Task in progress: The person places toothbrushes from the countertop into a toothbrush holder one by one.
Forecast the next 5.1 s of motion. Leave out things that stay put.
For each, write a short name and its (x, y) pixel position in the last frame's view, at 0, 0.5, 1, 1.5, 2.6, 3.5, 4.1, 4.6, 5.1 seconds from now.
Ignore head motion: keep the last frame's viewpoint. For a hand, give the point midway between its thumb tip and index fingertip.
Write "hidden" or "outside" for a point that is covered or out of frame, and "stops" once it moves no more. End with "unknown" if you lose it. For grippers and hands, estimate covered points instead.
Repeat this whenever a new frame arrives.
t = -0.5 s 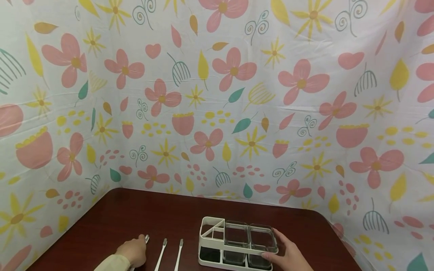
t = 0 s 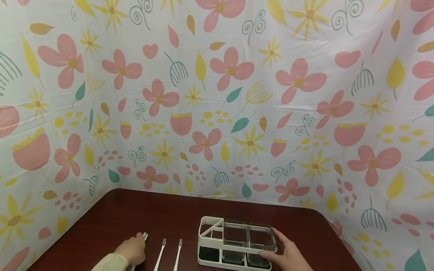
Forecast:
white toothbrush: (143, 246) (143, 246) (143, 245) (150, 240) (165, 227) (178, 219) (188, 215) (193, 210) (197, 206)

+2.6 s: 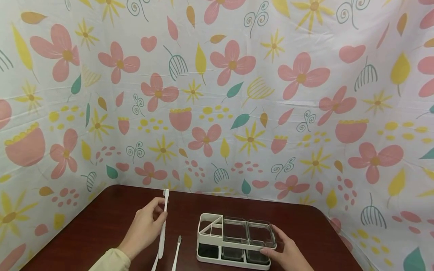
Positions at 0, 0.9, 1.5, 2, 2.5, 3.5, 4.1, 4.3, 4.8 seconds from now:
white toothbrush: (164, 224) (177, 217) (187, 212) (192, 207) (197, 204) (206, 207) (210, 211) (211, 212) (212, 217)
left hand: (175, 207) (185, 202) (193, 199) (198, 196) (201, 193) (211, 198) (217, 202) (218, 203) (219, 208)

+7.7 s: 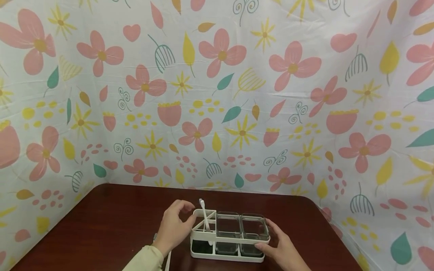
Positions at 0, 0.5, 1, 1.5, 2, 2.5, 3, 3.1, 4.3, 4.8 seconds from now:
white toothbrush: (155, 239) (155, 239) (155, 239) (155, 239) (155, 239) (155, 239) (155, 239) (155, 239) (155, 250) (153, 249)
left hand: (202, 212) (187, 211) (173, 206) (164, 220) (161, 235) (161, 243) (160, 248) (160, 248) (160, 246) (160, 251)

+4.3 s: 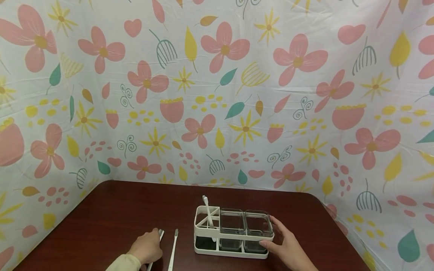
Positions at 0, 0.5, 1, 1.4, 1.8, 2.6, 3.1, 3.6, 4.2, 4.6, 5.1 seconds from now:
white toothbrush: (156, 251) (155, 250) (156, 246) (154, 245) (155, 244) (165, 236) (171, 231) (177, 223) (180, 217) (183, 213) (186, 208)
left hand: (164, 242) (164, 247) (165, 235) (165, 234) (168, 228) (176, 217) (179, 212) (185, 206) (187, 201) (189, 197) (190, 193)

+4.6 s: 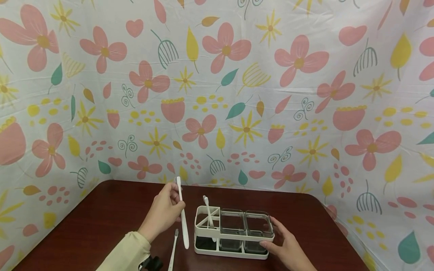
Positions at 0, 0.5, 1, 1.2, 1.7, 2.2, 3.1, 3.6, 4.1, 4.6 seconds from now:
white toothbrush: (183, 213) (186, 208) (191, 204) (193, 202) (196, 199) (200, 202) (206, 208) (208, 214) (210, 217) (210, 217)
left hand: (189, 197) (191, 193) (195, 191) (196, 190) (198, 188) (202, 190) (210, 199) (212, 205) (215, 212) (215, 213)

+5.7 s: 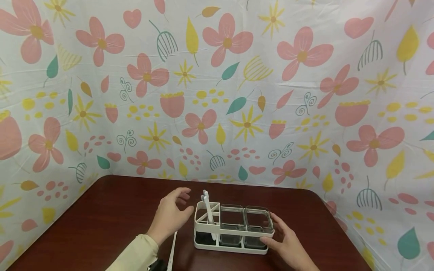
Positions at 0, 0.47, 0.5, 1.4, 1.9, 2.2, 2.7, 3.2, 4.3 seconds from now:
left hand: (199, 198) (182, 194) (181, 194) (179, 219) (184, 226) (188, 230) (191, 232) (189, 234) (181, 238)

